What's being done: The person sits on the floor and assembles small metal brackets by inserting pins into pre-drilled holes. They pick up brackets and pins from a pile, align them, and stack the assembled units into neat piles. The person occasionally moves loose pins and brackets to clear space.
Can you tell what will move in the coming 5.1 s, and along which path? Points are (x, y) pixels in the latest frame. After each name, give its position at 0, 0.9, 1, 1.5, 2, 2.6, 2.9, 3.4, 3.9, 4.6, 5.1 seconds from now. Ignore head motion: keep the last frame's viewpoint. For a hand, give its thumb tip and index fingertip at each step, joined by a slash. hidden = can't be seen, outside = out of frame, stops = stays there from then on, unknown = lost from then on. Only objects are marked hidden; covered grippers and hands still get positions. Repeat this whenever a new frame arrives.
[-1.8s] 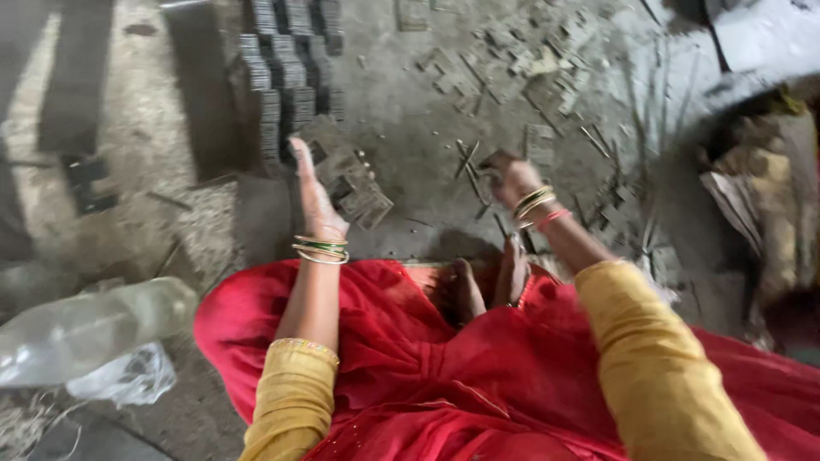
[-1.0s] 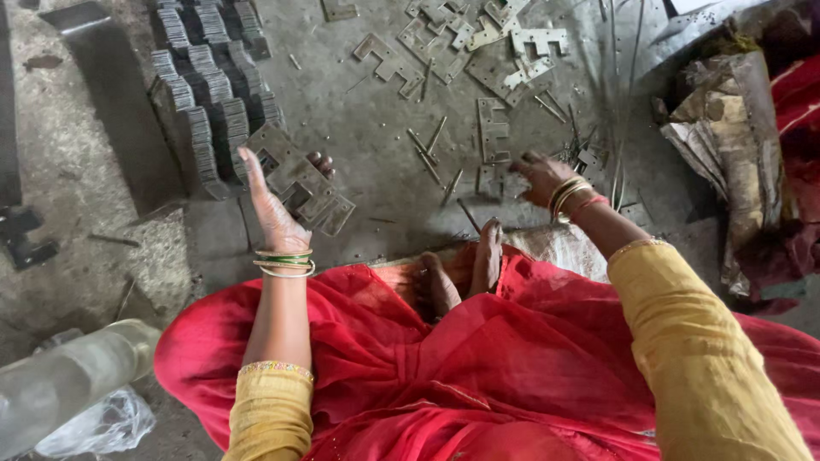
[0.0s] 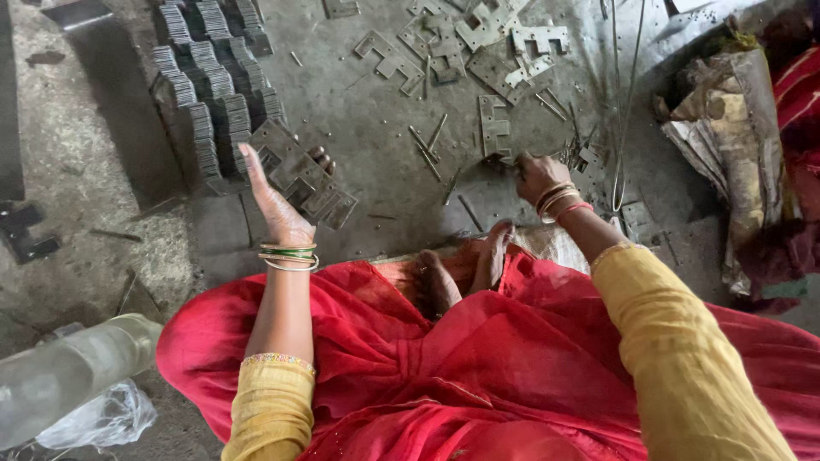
stack of notched metal plates: (302, 177) (306, 179) (307, 179) (313, 184) (357, 201) (352, 193) (333, 185) (337, 186) (337, 181) (348, 197) (369, 200)
notched metal hinge plate: (500, 164) (441, 185) (426, 192) (443, 161) (360, 198) hidden hidden hidden hidden hidden hidden
notched metal hinge plate: (495, 125) (495, 125) (495, 125) (495, 125) (495, 120) (496, 117) (497, 129) (411, 151) (337, 177) hidden hidden
bunch of thin metal pins: (428, 145) (428, 145) (428, 145) (428, 145) (428, 145) (428, 145) (428, 145) (464, 154) (484, 158) (516, 163) (516, 163)
left hand: (237, 149)/(292, 141) (244, 153)/(289, 139) (246, 154)/(299, 143) (266, 158)/(301, 153) (325, 167)/(353, 165) (349, 181)/(350, 174) (329, 173)/(337, 166) (327, 165)/(340, 165) (323, 158)/(345, 157) (336, 173)/(349, 171) (354, 220)/(354, 195)
right hand: (518, 172)/(520, 162) (458, 186)/(458, 176) (445, 200)/(446, 181) (446, 157)/(456, 150) (431, 108)/(420, 90) (485, 131)/(506, 125) (500, 129)/(515, 128) (428, 155)/(428, 157) (490, 154)/(492, 145) (383, 185)/(366, 169) (388, 226)/(389, 166)

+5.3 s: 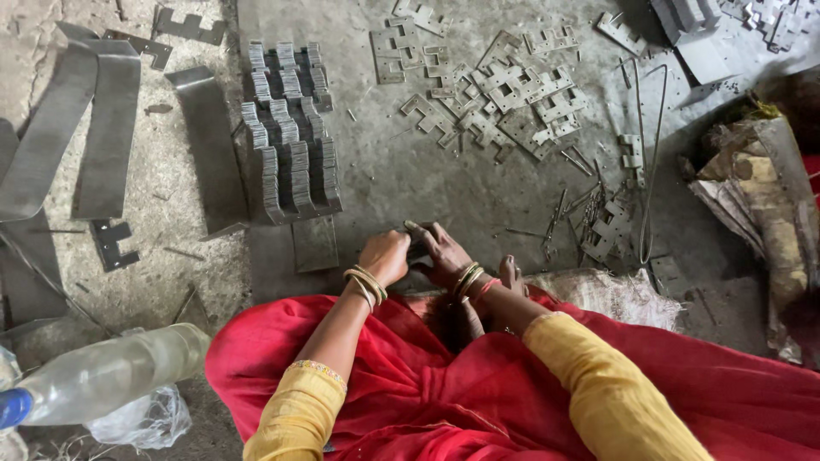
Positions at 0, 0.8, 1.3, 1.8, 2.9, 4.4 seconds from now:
stack of notched metal plates: (415, 246) (409, 223) (416, 233) (356, 222) hidden hidden
left hand: (398, 254)/(402, 248) (354, 192)/(373, 185) (368, 190)/(373, 193) (218, 206)/(237, 192) (271, 172)/(280, 174) (555, 202)/(553, 201)
right hand: (419, 268)/(410, 225) (415, 239)/(430, 194) (419, 245)/(414, 225) (360, 248)/(376, 220) (557, 187)/(564, 171) (691, 237)/(691, 237)

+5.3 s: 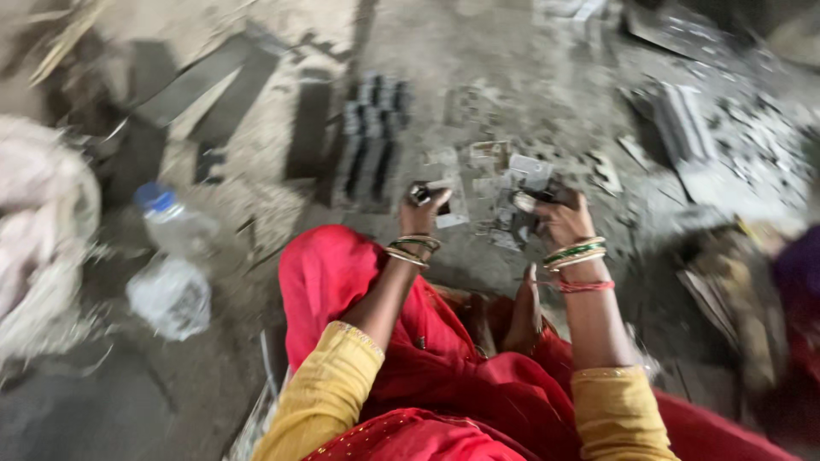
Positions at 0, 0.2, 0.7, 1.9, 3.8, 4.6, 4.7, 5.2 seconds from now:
shiny E-shaped metal plate: (443, 187) (418, 180) (343, 192) (385, 217) hidden (403, 198) (409, 209) (413, 214)
handful of notched metal plates: (512, 186) (495, 182) (432, 141) (189, 191) (463, 208) hidden hidden hidden
left hand: (448, 193)/(439, 191) (419, 190)/(411, 184) (347, 200)/(333, 195) (383, 229)/(378, 225) (401, 225)/(408, 237) (411, 196)/(411, 187) (416, 205)/(414, 195) (421, 213)/(421, 203)
right hand: (532, 207)/(528, 197) (510, 195)/(509, 186) (456, 159)/(456, 164) (145, 139)/(132, 119) (469, 212)/(474, 199) (664, 247)/(659, 238) (668, 252)/(661, 236) (677, 264)/(675, 246)

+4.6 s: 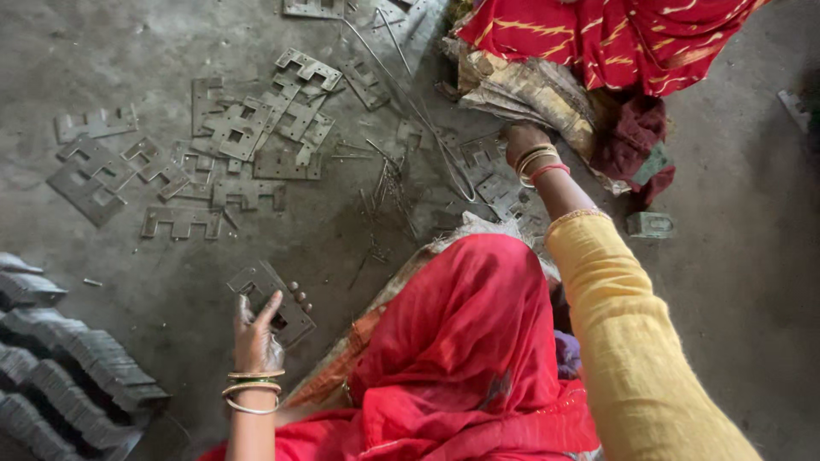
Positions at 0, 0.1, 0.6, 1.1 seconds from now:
shiny E-shaped metal plate: (272, 303) (285, 303) stops
left hand: (280, 297)/(265, 279) (291, 296)/(274, 277) (302, 295)/(289, 278) (301, 299)/(287, 282)
right hand: (514, 145)/(504, 135) (518, 146)/(504, 132) (529, 151)/(518, 134) (503, 180)/(501, 155)

